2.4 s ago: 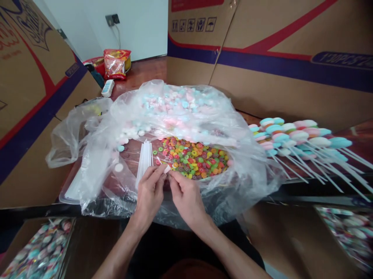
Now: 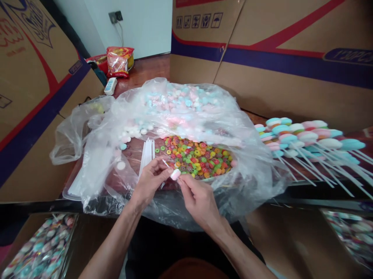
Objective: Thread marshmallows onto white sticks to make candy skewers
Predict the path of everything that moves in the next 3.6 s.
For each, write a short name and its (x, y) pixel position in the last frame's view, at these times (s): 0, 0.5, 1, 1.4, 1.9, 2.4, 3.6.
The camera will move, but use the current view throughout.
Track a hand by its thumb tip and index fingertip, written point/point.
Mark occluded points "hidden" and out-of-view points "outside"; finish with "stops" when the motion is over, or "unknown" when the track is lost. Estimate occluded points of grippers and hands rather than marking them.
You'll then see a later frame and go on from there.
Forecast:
white stick skewer with pink-white marshmallows: (175, 174) (174, 172) (173, 173) (173, 173) (176, 170) (188, 164) (188, 165)
red gummy ring: hidden (170, 167) (168, 167) (168, 167) (173, 164) (185, 159) hidden
left hand: (174, 169)/(169, 159) (128, 151)/(134, 146) (121, 145)/(127, 140) (126, 151)/(132, 149) (129, 152)/(132, 151) (136, 150)/(138, 150) (162, 157)/(168, 154)
right hand: (183, 180)/(178, 187) (182, 178)/(178, 183) (181, 178)/(177, 184) (180, 178)/(177, 183) (183, 177)/(179, 182) (193, 171)/(190, 178) (192, 171)/(190, 179)

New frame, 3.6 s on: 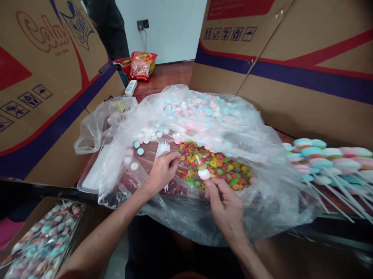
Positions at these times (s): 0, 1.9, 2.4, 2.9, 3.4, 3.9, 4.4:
large clear plastic bag: (195, 130) (195, 130) (195, 130) (195, 130) (195, 120) (194, 119) (199, 125)
left hand: (176, 161)/(182, 159) (121, 123)/(122, 120) (120, 121)/(125, 119) (174, 151)/(179, 154) (174, 127)/(176, 123) (177, 125)/(173, 125) (175, 146)/(179, 139)

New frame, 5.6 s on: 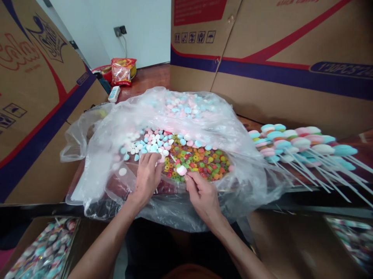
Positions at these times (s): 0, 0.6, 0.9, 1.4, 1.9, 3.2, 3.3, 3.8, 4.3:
white stick skewer with pink-white marshmallows: (181, 170) (181, 170) (182, 170) (185, 169) (177, 178) (194, 170) (195, 173) (192, 174) (190, 174)
pink and white marshmallow: (161, 159) (162, 160) (171, 168) (178, 175) (164, 164) (191, 164) (192, 166) (188, 167) (186, 168)
left hand: (160, 163)/(163, 161) (164, 164)/(164, 155) (176, 172)/(174, 167) (186, 183)/(184, 171) (165, 165)/(165, 159) (175, 169)/(180, 167) (175, 169)/(180, 165) (175, 172)/(178, 173) (172, 170)/(177, 167)
right hand: (187, 177)/(184, 181) (187, 177)/(184, 182) (185, 177)/(183, 181) (184, 177)/(183, 181) (187, 185)/(181, 189) (200, 179)/(199, 189) (202, 181)/(201, 191) (198, 182)/(196, 190) (198, 183)/(196, 192)

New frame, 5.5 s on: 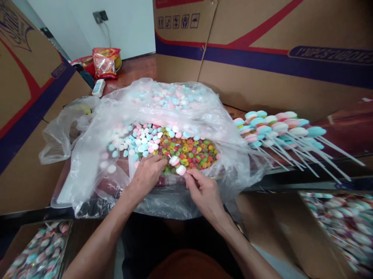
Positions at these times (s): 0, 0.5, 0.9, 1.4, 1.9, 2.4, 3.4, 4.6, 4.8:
white stick skewer with pink-white marshmallows: (178, 167) (171, 172) (167, 175) (165, 176) (169, 171) (167, 170) (170, 171) (165, 176) (164, 175)
pink and white marshmallow: (174, 161) (165, 167) (162, 170) (161, 171) (168, 166) (164, 165) (166, 166) (161, 172) (161, 172)
white marshmallow: hidden hidden hidden hidden (146, 160) (147, 161) hidden (153, 163) (154, 163)
yellow gummy ring: hidden (157, 160) (157, 166) (158, 166) (160, 164) (161, 162) (163, 164) (158, 169) (158, 168)
left hand: (165, 165)/(166, 170) (155, 160)/(155, 156) (159, 166)/(158, 164) (154, 170)/(160, 164) (163, 171)/(168, 163) (144, 162)/(149, 159) (155, 169)/(162, 166) (153, 168)/(154, 159) (152, 165)/(153, 160)
right hand: (185, 174)/(183, 182) (181, 179)/(178, 187) (179, 181)/(175, 189) (174, 183)/(173, 194) (175, 176)/(175, 186) (174, 176)/(175, 186) (178, 178)/(176, 187) (173, 182)/(172, 191) (173, 183)/(173, 192)

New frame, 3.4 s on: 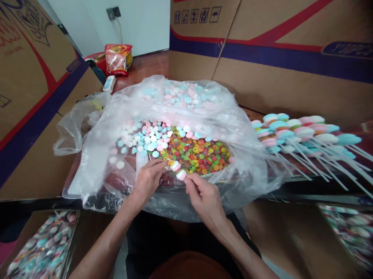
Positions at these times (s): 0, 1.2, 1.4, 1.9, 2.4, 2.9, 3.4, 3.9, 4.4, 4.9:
white stick skewer with pink-white marshmallows: (179, 171) (173, 176) (173, 175) (170, 171) (181, 165) (320, 131) hidden hidden hidden hidden
white plastic stick: hidden hidden hidden hidden hidden (155, 170) (151, 159) (154, 165) (166, 173) (166, 171)
pink and white marshmallow: (175, 166) (170, 171) (170, 171) (169, 168) (180, 164) hidden hidden hidden hidden hidden
white marshmallow: hidden (162, 162) (163, 162) (165, 163) (174, 159) hidden hidden hidden hidden hidden
yellow gummy ring: (172, 163) (166, 168) (167, 167) hidden hidden hidden hidden hidden hidden hidden
left hand: (163, 168)/(170, 165) (162, 167)/(162, 158) (160, 164)/(162, 158) (161, 166)/(163, 161) (163, 160)/(158, 151) (145, 167)/(146, 163) (138, 163)/(141, 158) (143, 155)/(148, 152) (158, 149)/(164, 149) (157, 148)/(160, 146)
right hand: (187, 179)/(185, 187) (182, 183)/(181, 191) (182, 183)/(181, 193) (177, 178)/(177, 187) (197, 175)/(194, 188) (347, 133)/(333, 137) (153, 172)/(149, 171) (166, 181)/(163, 176) (181, 184)/(177, 183) (179, 179)/(178, 183)

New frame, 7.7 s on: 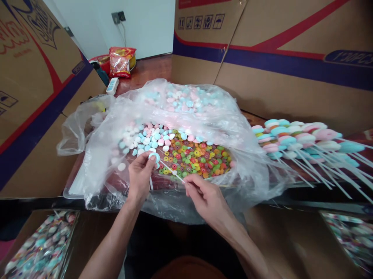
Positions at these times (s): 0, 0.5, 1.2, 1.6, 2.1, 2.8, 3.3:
white plastic stick: (173, 172) (168, 172) (165, 172) (173, 161) (183, 165) (179, 171) (179, 174)
blue and pink marshmallow: (154, 158) (161, 162) (161, 165) (174, 162) (183, 166) (175, 166) (175, 169)
orange gummy ring: hidden hidden hidden hidden hidden (165, 156) (168, 165)
left hand: (157, 156)/(155, 154) (162, 164)/(160, 159) (161, 167)/(161, 161) (166, 163)/(170, 156) (169, 159)/(173, 158) (167, 160)/(166, 155) (171, 165)/(170, 161)
right hand: (188, 183)/(184, 187) (176, 179)/(167, 177) (171, 176)/(166, 183) (179, 167)/(178, 176) (188, 171)/(186, 179) (184, 175)/(180, 179) (185, 177)/(182, 185)

